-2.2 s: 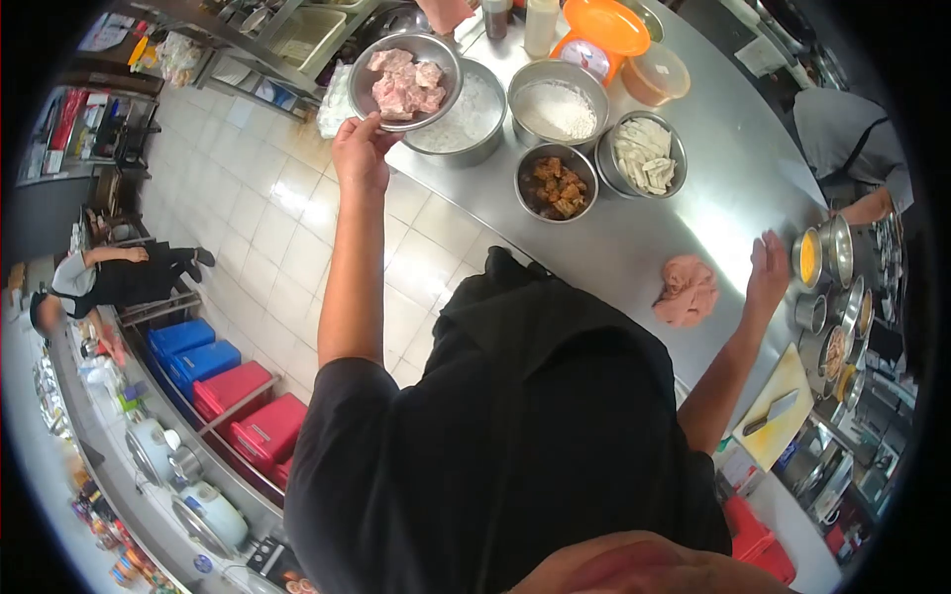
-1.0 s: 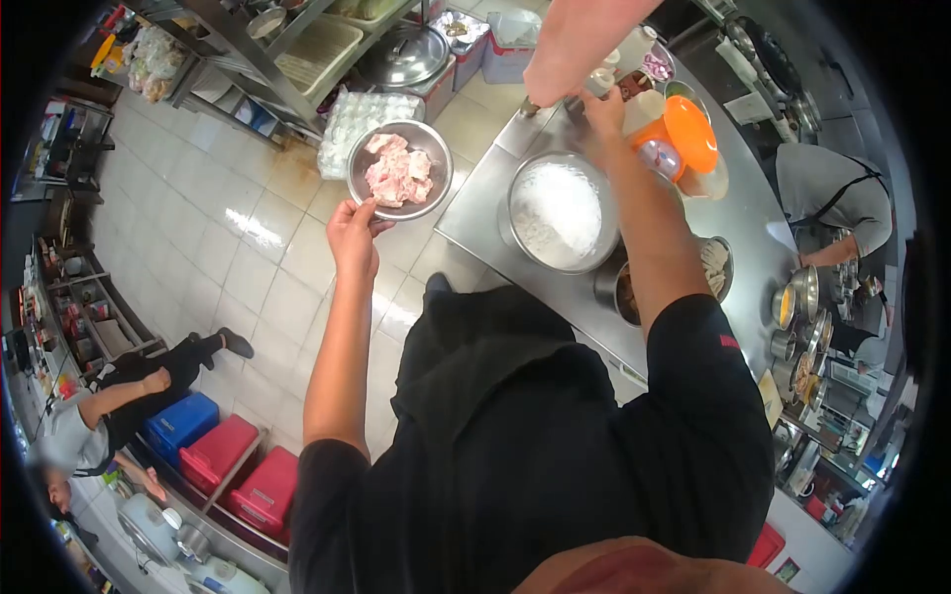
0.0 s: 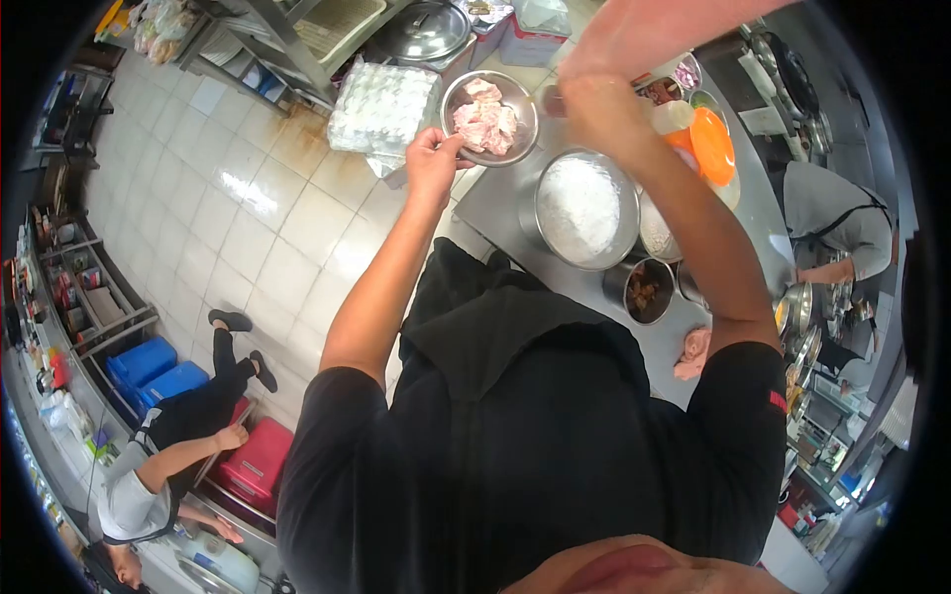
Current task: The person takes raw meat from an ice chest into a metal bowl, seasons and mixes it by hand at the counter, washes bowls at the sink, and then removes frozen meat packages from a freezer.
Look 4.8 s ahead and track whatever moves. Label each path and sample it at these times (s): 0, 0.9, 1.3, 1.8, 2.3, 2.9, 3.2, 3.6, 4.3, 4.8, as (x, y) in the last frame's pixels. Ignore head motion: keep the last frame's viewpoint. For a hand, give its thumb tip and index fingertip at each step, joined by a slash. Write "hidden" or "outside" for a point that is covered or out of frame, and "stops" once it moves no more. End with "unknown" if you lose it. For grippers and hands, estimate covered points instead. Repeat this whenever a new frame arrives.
small metal bowl of raw meat: (489, 119) (506, 110) (505, 123) (506, 135) (502, 127) (503, 125) (508, 126) (510, 126) (486, 155) (473, 174)
squeeze bottle of dark sauce: (556, 99) (649, 114) (620, 115) stops
translucent squeeze bottle of pale liquid: (669, 119) (664, 120) (662, 121) (657, 118) (675, 133) (613, 132) (589, 115) (667, 135) (652, 138) (652, 138)
left hand: (460, 135)/(453, 145) (473, 128)/(464, 137) (470, 140)/(462, 151) (471, 151)/(464, 163) (470, 146)/(465, 154) (476, 144)/(467, 155) (478, 145)/(468, 157) (479, 146)/(469, 156) (455, 173)/(446, 184) (443, 193)/(436, 202)
right hand: (582, 111)/(566, 106) (644, 106)/(652, 98) (663, 130)/(673, 122) (654, 105)/(675, 108) (669, 136)/(689, 115) (604, 131)/(590, 110) (604, 135)/(604, 107) (657, 124)/(677, 115) (560, 187)/(566, 166) (542, 209)/(544, 190)

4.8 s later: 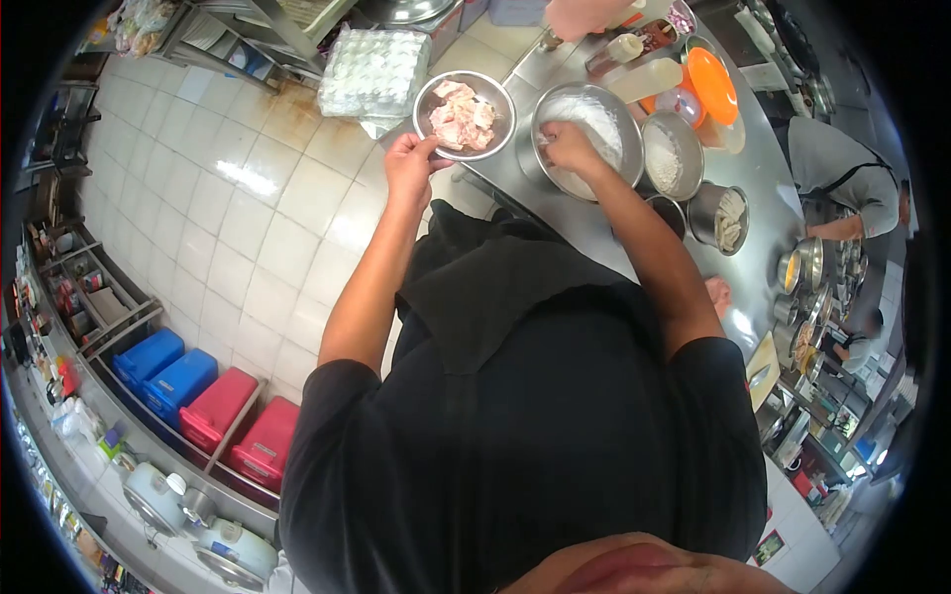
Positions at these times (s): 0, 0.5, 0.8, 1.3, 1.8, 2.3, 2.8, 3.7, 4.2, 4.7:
small metal bowl of raw meat: (464, 116) (463, 137) (477, 180) (624, 308) (709, 353) (732, 339) (740, 340) stops
left hand: (434, 137)/(426, 146) (432, 157)/(423, 166) (441, 201)/(431, 209) (598, 314)/(593, 316) (699, 343)/(696, 345) (725, 331)/(723, 331) (733, 333)/(732, 334) stops
right hand: (539, 150)/(540, 133) (594, 133)/(600, 124) (612, 128)/(616, 115) (695, 310)/(695, 291) (725, 353)/(730, 341) (727, 330)/(736, 323) (742, 345)/(749, 335) (733, 330)/(735, 325) stops

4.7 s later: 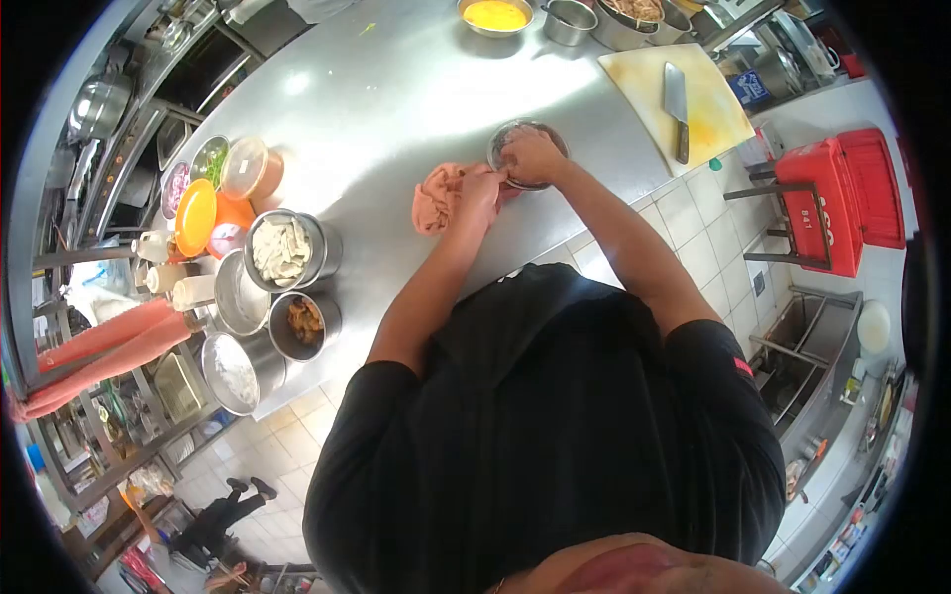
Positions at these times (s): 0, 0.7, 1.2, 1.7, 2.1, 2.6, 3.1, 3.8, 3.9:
right hand: (516, 166)/(514, 159) (508, 147)/(503, 138) (506, 171)/(506, 157) (502, 159)/(500, 144) (509, 144)/(506, 136) (495, 160)/(495, 148) (497, 150)/(497, 148) (517, 148)/(511, 136) (517, 147)/(514, 139)

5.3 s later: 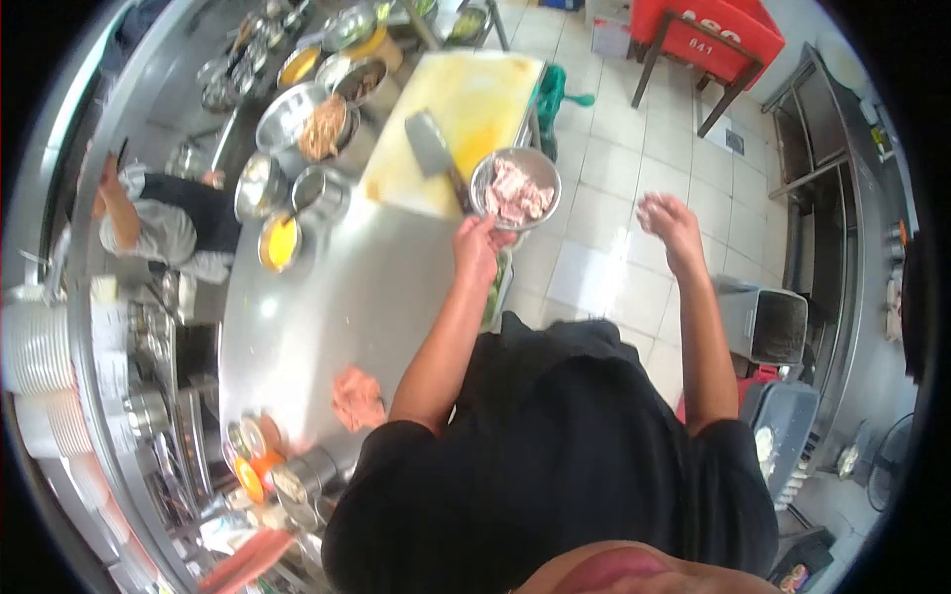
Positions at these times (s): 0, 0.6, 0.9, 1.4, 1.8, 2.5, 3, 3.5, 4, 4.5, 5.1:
small metal bowl of raw meat: (516, 189) (517, 62) (497, 37) (477, 10) (452, 5) outside outside hidden hidden hidden hidden
left hand: (489, 214)/(486, 219) (499, 70)/(498, 71) (486, 40)/(487, 41) (479, 6)/(474, 7) outside outside (596, 11)/(594, 15) (622, 19)/(620, 23) (621, 3)/(619, 6) (629, 24)/(627, 28) (637, 24)/(635, 28)
right hand: (651, 206)/(646, 198) (720, 280)/(719, 284) (689, 333)/(686, 335) (719, 230)/(717, 232) (729, 136)/(728, 136) (757, 21)/(758, 25) outside (713, 20)/(714, 23) (675, 16)/(673, 22) (665, 29)/(662, 32) (671, 18)/(671, 21)

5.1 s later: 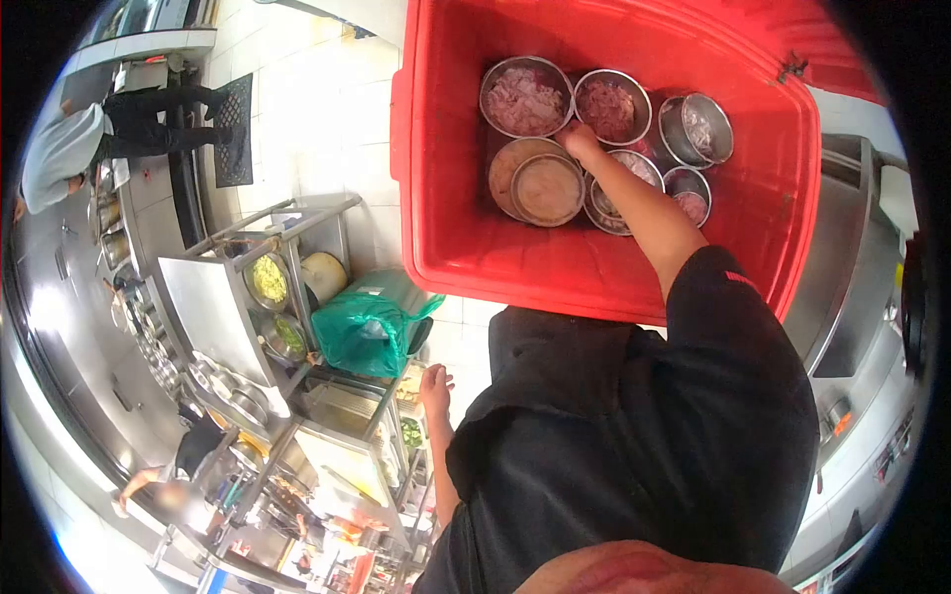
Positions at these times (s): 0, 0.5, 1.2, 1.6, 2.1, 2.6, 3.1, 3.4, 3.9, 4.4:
empty shiny metal bowl: hidden hidden (833, 280) (833, 280) (833, 280) (833, 280) (837, 273) (834, 270) (822, 314) (819, 300)
left hand: (442, 370)/(442, 366) (461, 390)/(459, 384) unknown
right hand: (556, 129)/(560, 125) (556, 67)/(559, 42) (851, 368)/(853, 363) (824, 318)/(822, 318) (783, 300)/(781, 297) (819, 303)/(814, 296) (839, 278)/(836, 284) (830, 284)/(828, 286) (812, 323)/(811, 329) (813, 313)/(808, 310)

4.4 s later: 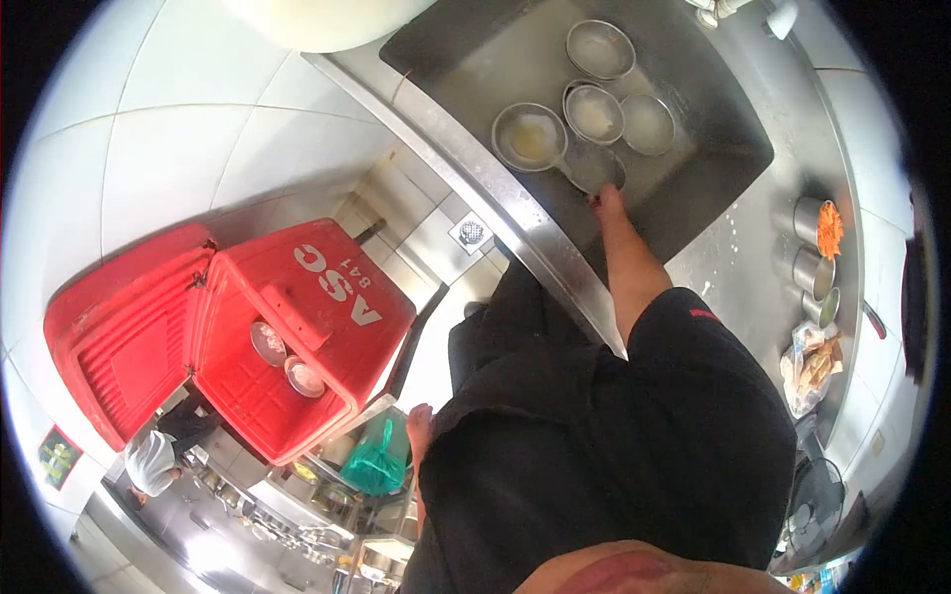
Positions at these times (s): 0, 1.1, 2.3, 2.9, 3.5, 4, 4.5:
empty shiny metal bowl: (593, 165) (536, 287) (245, 472) (231, 442) (194, 437) (175, 424) (155, 393)
left hand: (427, 410)/(425, 406) (453, 467)/(455, 465) (419, 496)/(424, 493) (320, 498)/(321, 495) (246, 472)/(247, 469) (211, 448)/(212, 446) (189, 426)/(191, 425)
right hand: (604, 186)/(604, 186) (577, 287)/(572, 251) (246, 469)/(247, 465) (233, 443)/(232, 434) (192, 434)/(192, 428) (172, 420)/(174, 416) (154, 390)/(157, 387)

